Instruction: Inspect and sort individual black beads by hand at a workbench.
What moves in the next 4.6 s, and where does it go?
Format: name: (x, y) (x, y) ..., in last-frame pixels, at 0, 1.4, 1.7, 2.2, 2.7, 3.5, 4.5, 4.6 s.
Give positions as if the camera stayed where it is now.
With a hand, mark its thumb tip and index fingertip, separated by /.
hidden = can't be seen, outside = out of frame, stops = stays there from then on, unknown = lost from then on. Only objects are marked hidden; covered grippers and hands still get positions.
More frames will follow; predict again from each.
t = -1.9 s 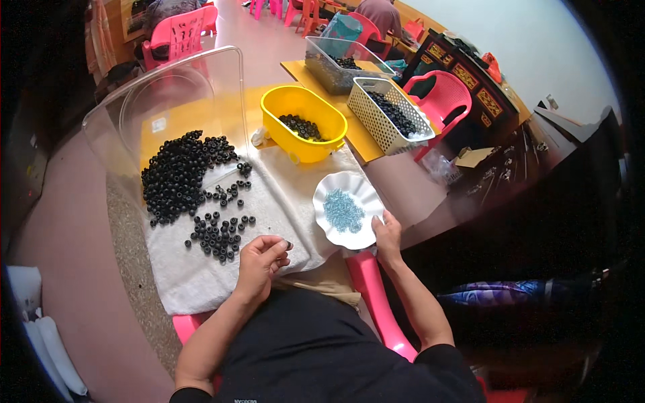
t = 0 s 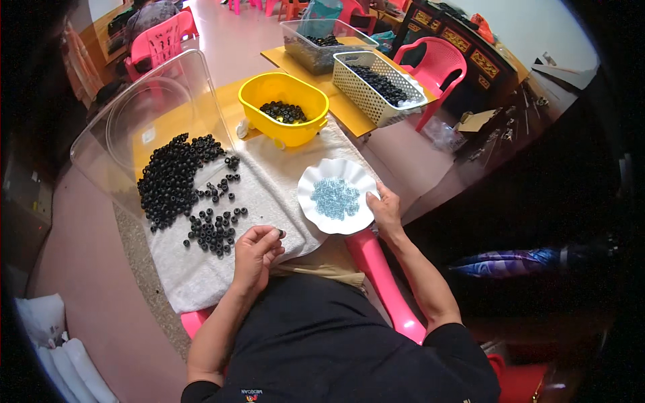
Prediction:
right hand: (367, 193)/(363, 180) (364, 195)/(362, 181) (364, 195)/(362, 182) (366, 199)/(369, 190) (363, 194)/(361, 198) (369, 191)/(367, 196) (372, 188)/(368, 195) (369, 195)/(367, 209)

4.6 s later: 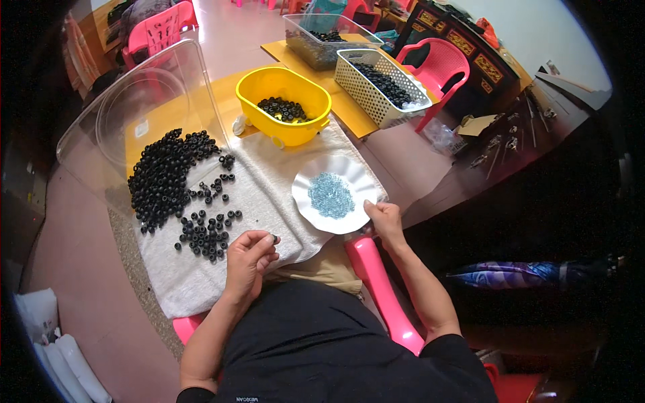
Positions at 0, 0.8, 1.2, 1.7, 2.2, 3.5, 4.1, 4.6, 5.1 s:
right hand: (369, 200)/(367, 214) (361, 187)/(357, 188) (368, 194)/(366, 183) (376, 196)/(376, 186) (375, 197)/(376, 186) (369, 206)/(375, 212) (356, 181)/(354, 179) (371, 184)/(371, 178) (374, 185)/(372, 179)

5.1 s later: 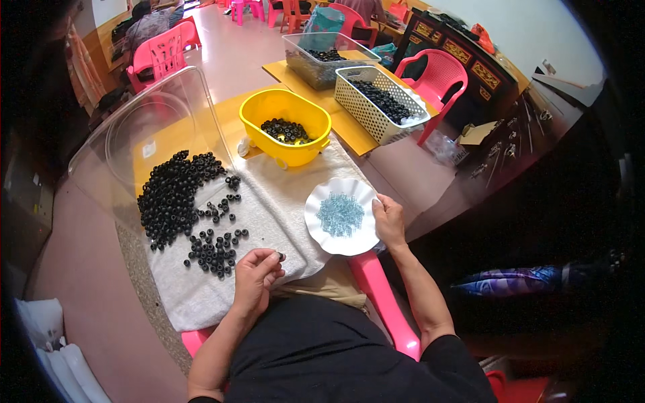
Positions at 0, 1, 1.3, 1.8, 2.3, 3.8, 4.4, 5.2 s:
white scalloped dish of blue gems: (343, 216) (342, 214) (342, 209) (338, 203) (334, 205) (330, 201) stops
right hand: (377, 201)/(375, 195) (376, 199)/(377, 194) (374, 197)/(371, 193) (369, 190)/(368, 187) (366, 189)/(365, 185) (342, 238)/(341, 226) (345, 231)/(343, 223) (341, 221)/(341, 220)

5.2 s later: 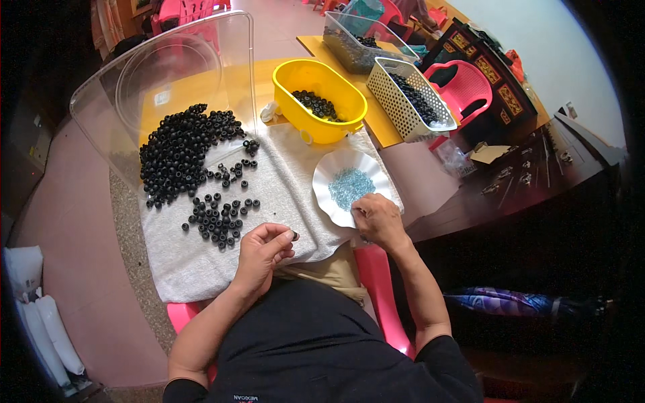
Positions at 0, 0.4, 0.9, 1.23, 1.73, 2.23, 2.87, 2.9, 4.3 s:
right hand: (357, 210)/(357, 209) (359, 209)/(359, 208) (348, 208)/(344, 199) (341, 201)/(332, 192) (348, 202)/(347, 195) (346, 199)/(340, 192) (376, 204)/(371, 195) stops

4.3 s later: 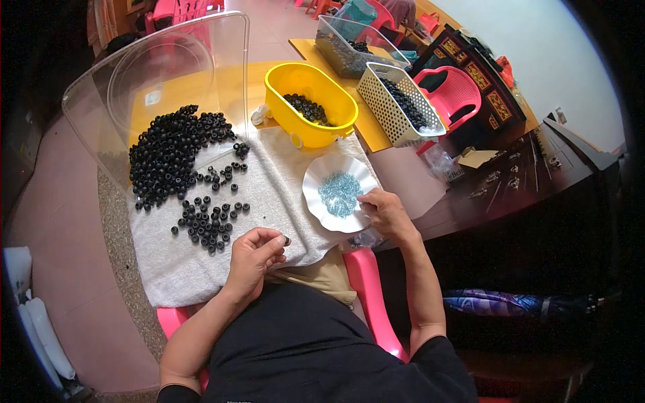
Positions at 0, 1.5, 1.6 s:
right hand: (366, 207)/(361, 200) (299, 243)/(299, 238) (299, 243)/(299, 238)

